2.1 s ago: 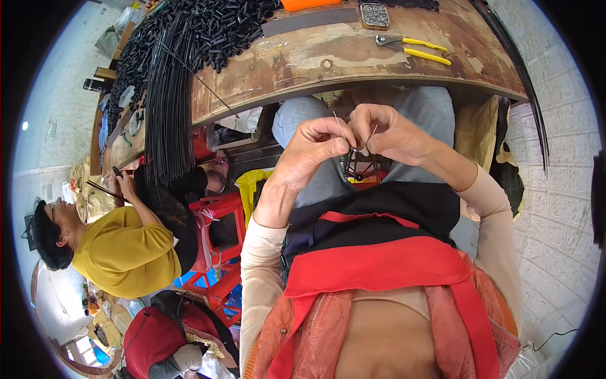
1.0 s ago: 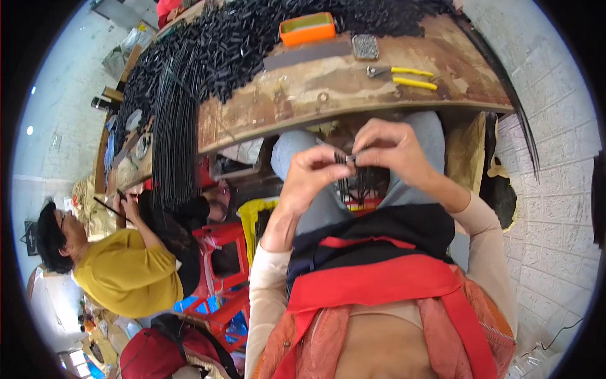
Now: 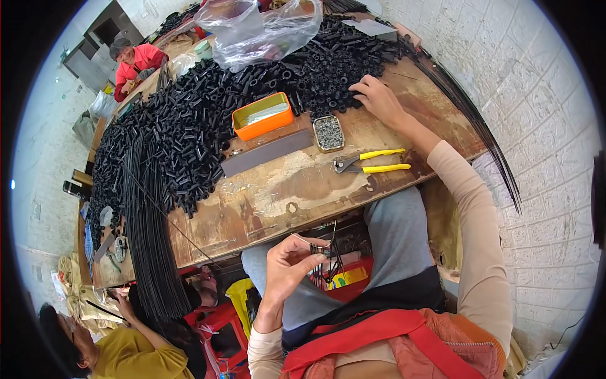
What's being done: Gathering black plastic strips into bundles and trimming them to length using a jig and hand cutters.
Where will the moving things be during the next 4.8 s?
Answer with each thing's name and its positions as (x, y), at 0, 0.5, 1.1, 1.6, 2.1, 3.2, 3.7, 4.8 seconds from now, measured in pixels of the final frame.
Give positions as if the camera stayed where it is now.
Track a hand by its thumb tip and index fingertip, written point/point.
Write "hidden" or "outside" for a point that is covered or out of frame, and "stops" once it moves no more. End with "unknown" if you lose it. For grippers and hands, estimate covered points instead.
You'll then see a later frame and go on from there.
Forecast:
black rib bundle tied with wire: (326, 263) (344, 267) (350, 305) (343, 295) (346, 295) (393, 266) (331, 284) (299, 281)
black plastic hub ring: hidden (337, 204) (348, 265) (345, 266) (349, 269) (396, 231) (305, 259) (268, 253)
left hand: (322, 257)/(312, 256) (347, 262)/(349, 235) (351, 296)/(356, 278) (345, 284)/(345, 261) (347, 282)/(346, 267) (387, 250)/(385, 243) (331, 273)/(288, 250) (280, 266)/(269, 239)
right hand: (358, 98)/(354, 90) (349, 207)/(338, 195) (357, 262)/(348, 254) (354, 261)/(347, 255) (359, 265)/(352, 261) (405, 254)/(406, 240) (336, 278)/(331, 274) (294, 274)/(301, 272)

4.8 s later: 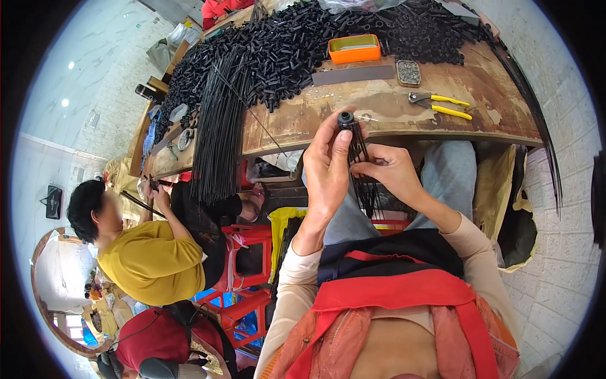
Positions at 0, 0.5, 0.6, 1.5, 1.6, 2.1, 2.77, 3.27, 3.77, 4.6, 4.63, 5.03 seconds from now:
black rib bundle tied with wire: (361, 166) (356, 175) (356, 175) (345, 186) (342, 194) (355, 207) (364, 219) (369, 198) (375, 196) (374, 192) (374, 193) (368, 194)
black plastic hub ring: (346, 119) (336, 130) (334, 129) (327, 154) (329, 161) (350, 184) (363, 213) (367, 189) (373, 178) (366, 166) (368, 166) (366, 172)
yellow-handled cutters: (439, 104) (439, 104) (439, 104) (452, 108) (432, 147) (399, 164) (418, 218) (423, 200) (430, 203) (413, 180) stops
left hand: (353, 130)/(349, 111) (352, 135)/(344, 120) (350, 134)/(343, 120) (345, 158)/(348, 155) (351, 164)/(352, 149) (373, 192)/(374, 162) (388, 229)/(394, 195) (390, 211)/(394, 174) (391, 194)/(396, 170) (385, 177)/(387, 161) (386, 177)/(388, 162) (385, 185)/(386, 171)
right hand: (355, 166)/(362, 169) (348, 171)/(358, 168) (348, 168)/(357, 166) (446, 114)/(441, 118) (422, 148)/(415, 154) (418, 173)/(389, 146) (432, 238)/(412, 202) (438, 225)/(427, 193) (441, 238)/(427, 217) (421, 191)/(413, 163) (420, 191)/(411, 165) (433, 192)/(416, 170)

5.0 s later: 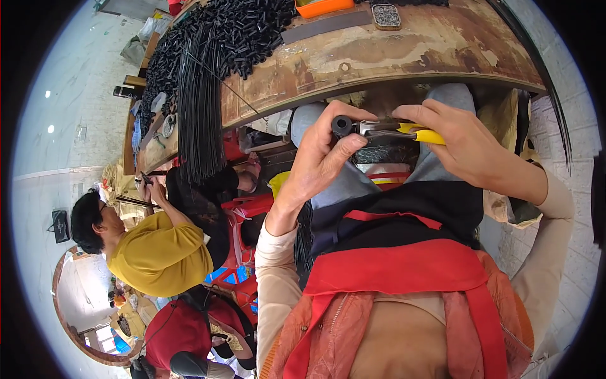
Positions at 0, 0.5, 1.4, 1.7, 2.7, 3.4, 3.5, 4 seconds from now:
black rib bundle tied with wire: (348, 150) (350, 139) (342, 138) (343, 143) (342, 151) (368, 154) stops
black plastic hub ring: (342, 125) (346, 125) (332, 116) (331, 117) (337, 116) (368, 117) stops
yellow-handled cutters: (402, 131) (405, 133) (388, 11) (382, 13) (400, 25) (445, 100) (443, 96) (444, 110)
left hand: (366, 137)/(367, 121) (367, 132)/(367, 115) (342, 114)/(344, 103) (342, 117)/(345, 104) (341, 120)/(347, 92) (360, 123)/(385, 98) (360, 120)/(383, 94) (366, 119)/(387, 97)
right hand: (427, 141)/(403, 117) (405, 145)/(417, 134) (392, 16)/(392, 13) (390, 20)/(391, 15) (382, 35)/(381, 38) (391, 129)/(398, 116) stops

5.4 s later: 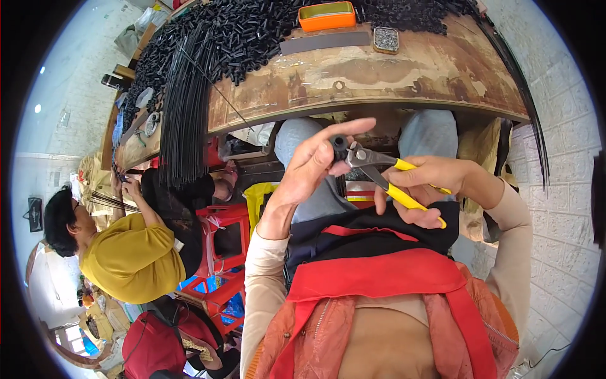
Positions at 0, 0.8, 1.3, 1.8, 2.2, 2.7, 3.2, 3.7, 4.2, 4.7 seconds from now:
black rib bundle tied with wire: (341, 161) (303, 129) (218, 160) (284, 199) (269, 237) hidden hidden hidden hidden hidden
black plastic hub ring: (338, 143) (254, 134) (209, 133) hidden hidden hidden hidden hidden hidden hidden
yellow-handled cutters: (393, 177) (400, 118) (464, 71) (463, 85) stops
bundle of long black ribs: (519, 81) (519, 81) (519, 81) (521, 77) (524, 72) (527, 68) outside (387, 20) (349, 96) (339, 109)
left hand: (327, 142)/(361, 124) (290, 100)/(299, 88) (189, 119)/(219, 127) (281, 195)/(276, 183) (263, 203)/(255, 197) (299, 183)/(298, 164) (419, 61)/(423, 52) (361, 66)/(384, 84) (341, 95)/(372, 87) (343, 107)/(359, 90)
right hand: (387, 177)/(381, 213) (400, 130)/(392, 104) (454, 81)/(461, 73) (529, 111)/(535, 109) (532, 93)/(536, 98) (514, 39)/(516, 45) outside outside (353, 3)/(316, 42) (337, 58)/(332, 42)

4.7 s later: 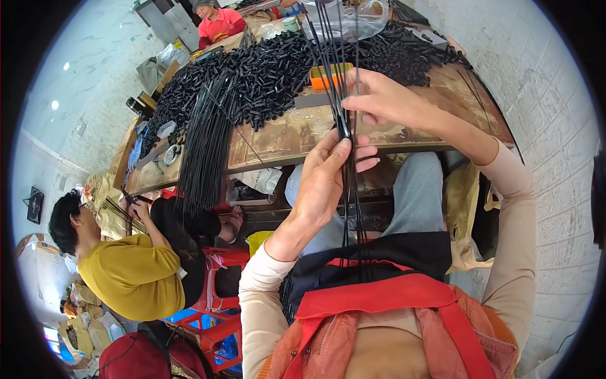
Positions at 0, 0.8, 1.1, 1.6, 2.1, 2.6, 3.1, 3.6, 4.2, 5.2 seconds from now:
bundle of long black ribs: (345, 137) (292, 105) (449, 91) (502, 70) (495, 38) (364, 73) (250, 113) (264, 78) (327, 80) (325, 53)
single black rib: hidden (434, 69) (504, 121) stops
left hand: (347, 139)/(358, 128) (317, 119)/(330, 116) (351, 130)/(360, 130) (392, 111)/(399, 103) (396, 97)/(399, 90) (341, 108)/(344, 101) (318, 115)/(332, 113) (324, 110)/(347, 113) (318, 101)/(341, 107) (331, 120)/(331, 105)
right hand: (344, 104)/(340, 93) (447, 52)/(434, 87) (374, 64)/(364, 87) (481, 124)/(481, 124) (473, 98)/(470, 97) (361, 141)/(369, 141) (299, 71)/(285, 77) (314, 64)/(299, 72) (339, 176)/(332, 176) (349, 121)/(345, 121)

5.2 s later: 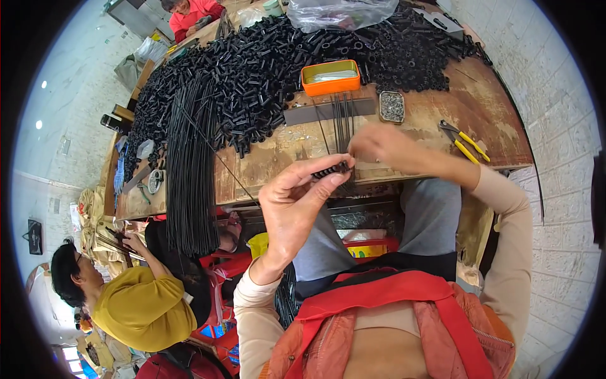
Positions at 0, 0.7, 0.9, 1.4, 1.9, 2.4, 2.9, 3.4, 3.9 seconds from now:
thin silver wire: hidden hidden (319, 78) (386, 108) (384, 110) (345, 141) (347, 136) (347, 143) (343, 145)
left hand: (337, 180)/(336, 157) (347, 179)/(343, 146) (342, 162)/(336, 132) (336, 146)/(338, 130) unknown
right hand: (356, 151)/(350, 147) (334, 71)/(335, 71) (331, 76)/(328, 71) (384, 149)/(349, 137) (381, 147)/(354, 136) (374, 150)/(355, 138) (386, 141)/(366, 129) (377, 145)/(361, 133) (372, 151)/(354, 144)

